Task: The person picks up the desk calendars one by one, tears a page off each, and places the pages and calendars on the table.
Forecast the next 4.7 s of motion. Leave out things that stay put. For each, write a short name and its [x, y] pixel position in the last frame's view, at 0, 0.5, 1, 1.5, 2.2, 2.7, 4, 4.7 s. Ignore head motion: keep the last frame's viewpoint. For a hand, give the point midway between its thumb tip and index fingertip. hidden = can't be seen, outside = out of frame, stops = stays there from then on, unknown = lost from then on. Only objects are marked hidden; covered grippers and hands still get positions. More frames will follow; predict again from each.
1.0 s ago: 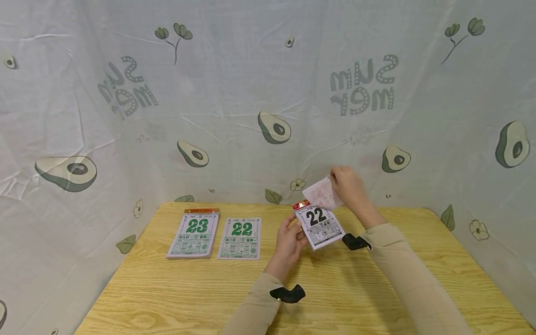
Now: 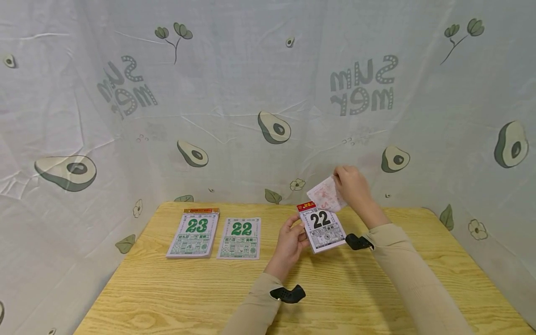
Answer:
small calendar with black numerals: [322, 228] [322, 228] [317, 223] [320, 226] [321, 226] [321, 226] [314, 224] [311, 223]
thin calendar page with red print: [327, 195] [327, 196] [330, 193] [332, 192] [334, 194] [334, 194] [354, 192] [350, 199]
left hand: [309, 218] [308, 218] [303, 217] [306, 218] [307, 218] [307, 218] [301, 217] [297, 216]
right hand: [341, 176] [342, 178] [347, 177] [349, 176] [351, 179] [351, 179] [363, 178] [361, 185]

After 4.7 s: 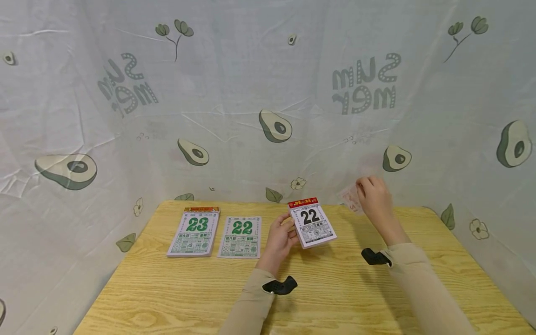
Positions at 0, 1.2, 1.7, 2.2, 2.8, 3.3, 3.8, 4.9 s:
small calendar with black numerals: [312, 222] [303, 224] [300, 226] [298, 226] [297, 227] [295, 228] stops
thin calendar page with red print: [352, 198] [344, 211] [339, 216] [334, 219] [328, 222] [323, 225] [320, 227] [321, 231]
left hand: [298, 215] [291, 214] [289, 215] [287, 215] [286, 216] stops
right hand: [363, 184] [354, 200] [348, 205] [342, 211] [335, 219] [331, 223] [328, 229] [327, 237]

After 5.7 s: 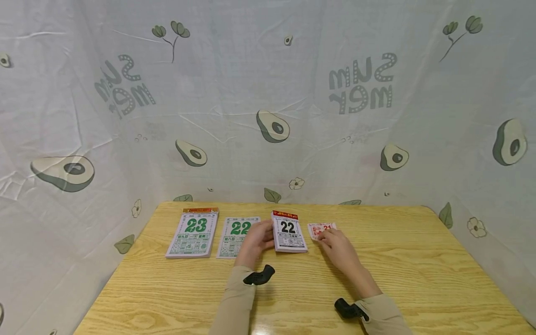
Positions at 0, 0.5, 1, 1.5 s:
right hand: [324, 242] [322, 248] [316, 248] [313, 252]

